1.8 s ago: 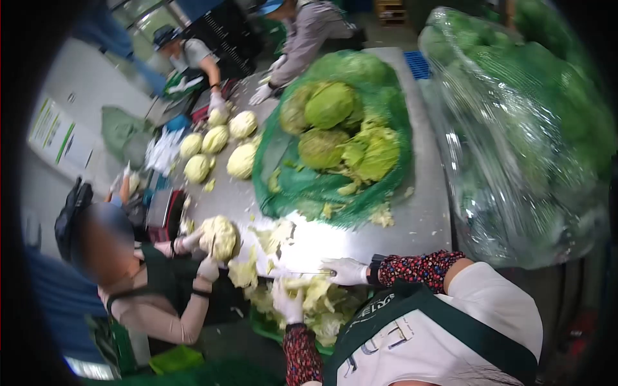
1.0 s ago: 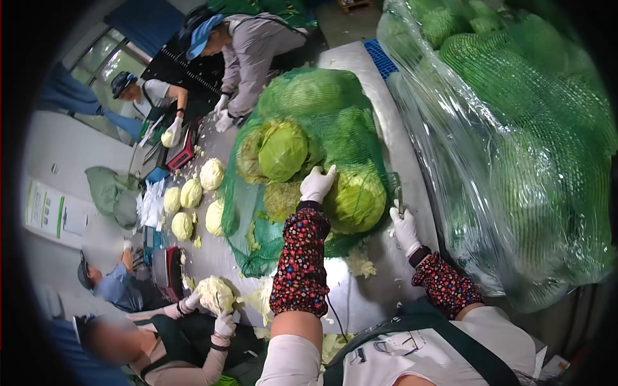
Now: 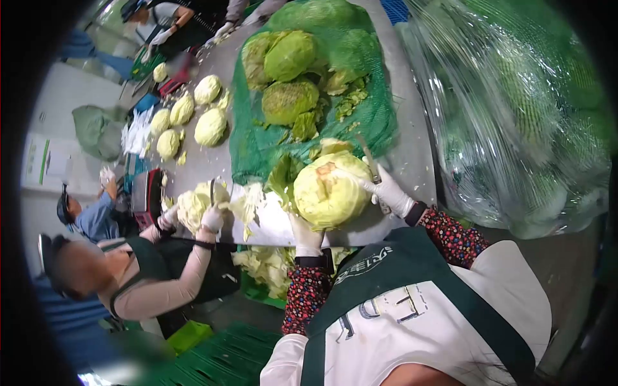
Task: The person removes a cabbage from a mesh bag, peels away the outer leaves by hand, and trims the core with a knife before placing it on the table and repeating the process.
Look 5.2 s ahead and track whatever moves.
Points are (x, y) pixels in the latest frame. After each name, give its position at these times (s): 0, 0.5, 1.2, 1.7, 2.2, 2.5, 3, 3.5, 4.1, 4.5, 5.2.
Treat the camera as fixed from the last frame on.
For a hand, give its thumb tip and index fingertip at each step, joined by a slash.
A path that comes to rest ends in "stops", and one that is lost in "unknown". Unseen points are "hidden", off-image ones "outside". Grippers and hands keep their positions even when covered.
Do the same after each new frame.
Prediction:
large cabbage: (331, 190) (298, 238) (295, 232) (302, 227) (286, 200) (271, 203) (263, 204) (254, 207) (268, 197) (253, 199) (257, 198)
curved knife: (372, 169) (340, 226) (311, 224) (336, 215) (318, 208) (308, 204) (290, 197) (286, 196) hidden hidden hidden
left hand: (291, 202)/(305, 186) (276, 243)/(260, 233) (262, 227)/(263, 216) (284, 223)/(262, 219) (246, 183)/(255, 177) (269, 188)/(239, 179) (232, 189)/(228, 180) (220, 195)/(230, 189) (235, 184)/(231, 180) (218, 187)/(229, 185) (223, 187)/(231, 182)
right hand: (361, 182)/(364, 163) (339, 240)/(340, 231) (334, 230)/(332, 219) (347, 216)/(345, 212) (321, 191)/(318, 186) (316, 190)/(318, 185) (306, 203)/(306, 198) (293, 194)/(293, 190) (295, 179)/(296, 175) (294, 185)/(291, 179) (302, 172)/(302, 166)

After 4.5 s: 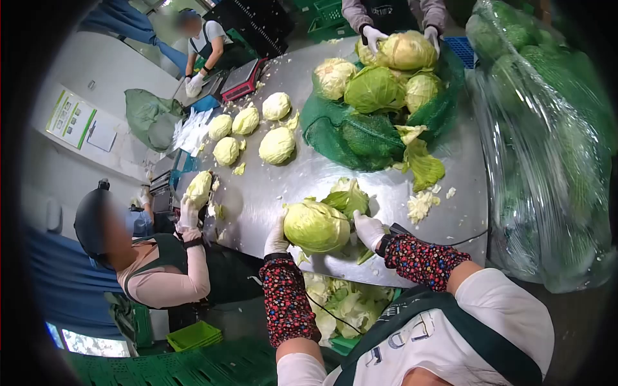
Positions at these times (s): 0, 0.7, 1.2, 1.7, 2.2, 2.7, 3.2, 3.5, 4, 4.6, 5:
large cabbage: (315, 227) (322, 226) (319, 257) (343, 248) (343, 246) (352, 268) (322, 299) (360, 262) (370, 257) (379, 259) (367, 257)
curved knife: hidden hidden (362, 223) (367, 239) (363, 202) (356, 176) (332, 245) (384, 231) (356, 218) (367, 205) (389, 204)
left hand: (283, 209)/(294, 208) (291, 210)/(297, 206) (305, 268)/(300, 263) (321, 239)/(326, 239) (325, 244)/(329, 244) (341, 288)/(333, 280) (310, 325)/(315, 314) (347, 275)/(338, 266) (355, 262)/(348, 254) (371, 273)/(349, 263) (356, 269)/(330, 265)
right hand: (359, 221)/(357, 214) (368, 209)/(368, 203) (368, 228)/(373, 222) (391, 235)/(390, 234) (381, 208)/(381, 205) (363, 191)/(362, 175) (334, 245)/(334, 244) (375, 243)/(378, 220) (356, 228)/(367, 215) (365, 206)/(376, 197) (398, 216)/(402, 211)

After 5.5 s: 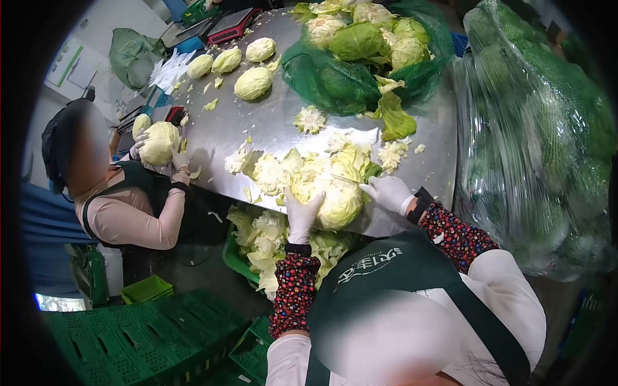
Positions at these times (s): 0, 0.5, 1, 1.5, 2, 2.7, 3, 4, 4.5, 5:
large cabbage: (328, 193) (332, 191) (322, 196) (333, 189) (328, 198) (330, 203) (331, 205) (351, 194) (352, 190) (360, 187)
curved knife: (350, 180) (355, 168) (354, 148) (348, 158) (355, 145) (358, 137) (363, 181) (366, 192) (371, 181) (385, 186)
left hand: (323, 194)/(287, 184) (331, 196)/(289, 185) (316, 207)/(286, 202) (327, 201)/(305, 166) (329, 219)/(291, 200) (330, 214)/(296, 190) (331, 213)/(301, 208) (350, 210)/(307, 183) (350, 209)/(308, 183) (359, 210)/(317, 182)
right hand: (362, 188)/(375, 189) (360, 173)/(371, 180) (356, 164)/(360, 169) (347, 175)/(355, 167) (354, 154)/(362, 148) (363, 148)/(369, 155) (364, 180)/(366, 173) (382, 198)/(392, 190) (379, 187)/(387, 182) (379, 144)/(383, 154)

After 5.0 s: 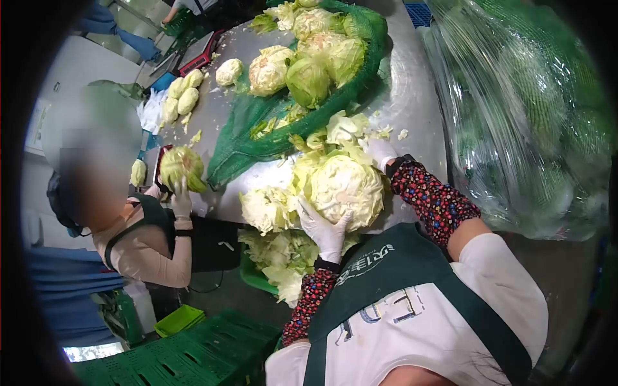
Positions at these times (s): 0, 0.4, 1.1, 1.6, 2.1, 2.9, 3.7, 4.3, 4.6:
large cabbage: (345, 190) (347, 189) (352, 186) (352, 186) (352, 187) (347, 187) (333, 180) (320, 188) (319, 179)
curved knife: (371, 183) (383, 186) (375, 193) (377, 181) (381, 161) (374, 164) (368, 132) (417, 138) (322, 182)
left hand: (349, 213)/(301, 195) (350, 209)/(336, 165) (360, 204)/(332, 169) (361, 204)/(332, 171) (362, 205)/(333, 179) (358, 205)/(325, 183) (317, 199)/(307, 182) (307, 185)/(291, 176) (317, 175)/(295, 169)
right hand: (358, 141)/(367, 148) (385, 187)/(394, 188) (382, 203)/(391, 203) (382, 188)/(391, 190) (387, 170)/(391, 175) (370, 191)/(386, 172) (364, 171)/(365, 164) (406, 148)/(412, 135) (336, 197)/(343, 160)

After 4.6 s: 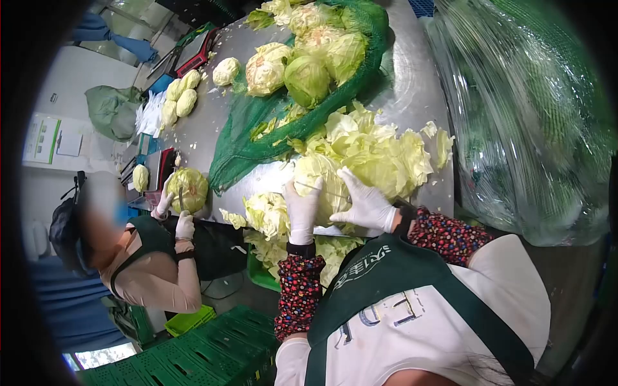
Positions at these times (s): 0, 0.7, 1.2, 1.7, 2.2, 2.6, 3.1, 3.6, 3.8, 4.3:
large cabbage: (321, 187) (326, 199) (333, 190) (336, 189) (339, 196) (313, 207) hidden hidden hidden (292, 161)
curved knife: (323, 191) hidden hidden (325, 183) (362, 170) (384, 163) (366, 136) (332, 93) (291, 117) (346, 136)
left hand: (319, 182)/(296, 175) (331, 217)/(307, 192) (341, 206)/(319, 177) (348, 202)/(329, 172) (346, 211)/(327, 174) (306, 216)/(298, 192) unknown
right hand: (339, 207)/(345, 168) (357, 162)/(363, 138) (356, 179)/(346, 161) (351, 195)/(339, 162) (347, 200)/(346, 173) (393, 183)/(396, 178) (407, 155)/(409, 138) (333, 132)/(332, 129) (287, 153)/(287, 139) (332, 159)/(341, 159)

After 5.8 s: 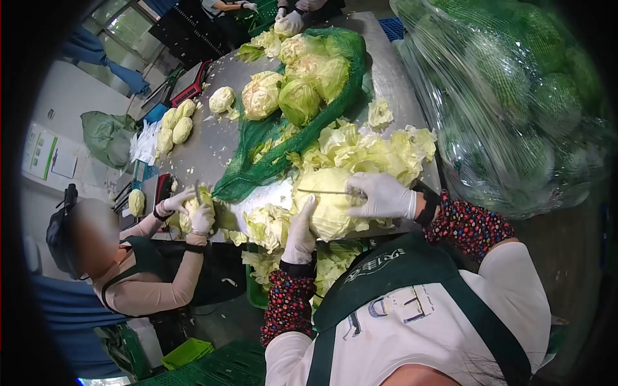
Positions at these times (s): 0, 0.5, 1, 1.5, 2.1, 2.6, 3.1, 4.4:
large cabbage: (326, 203) (325, 200) (330, 218) (341, 218) (327, 202) (332, 194) (256, 159) (233, 104)
curved knife: (330, 192) (326, 209) (322, 210) (317, 210) (365, 151) (339, 159) (402, 137) (415, 125)
left hand: (313, 199)/(319, 194) (319, 197)/(316, 187) (302, 217)/(311, 205) (335, 221)/(327, 202) (309, 215)/(304, 194) (326, 206)/(313, 186) (225, 174)/(239, 159) (314, 99)/(311, 92)
right hand: (354, 209)/(352, 191) (355, 210)/(353, 196) (391, 145)/(395, 135) (346, 201)/(339, 188) (374, 179)/(374, 158) (364, 173)/(363, 149) (406, 154)/(410, 146) (412, 127)/(417, 121)

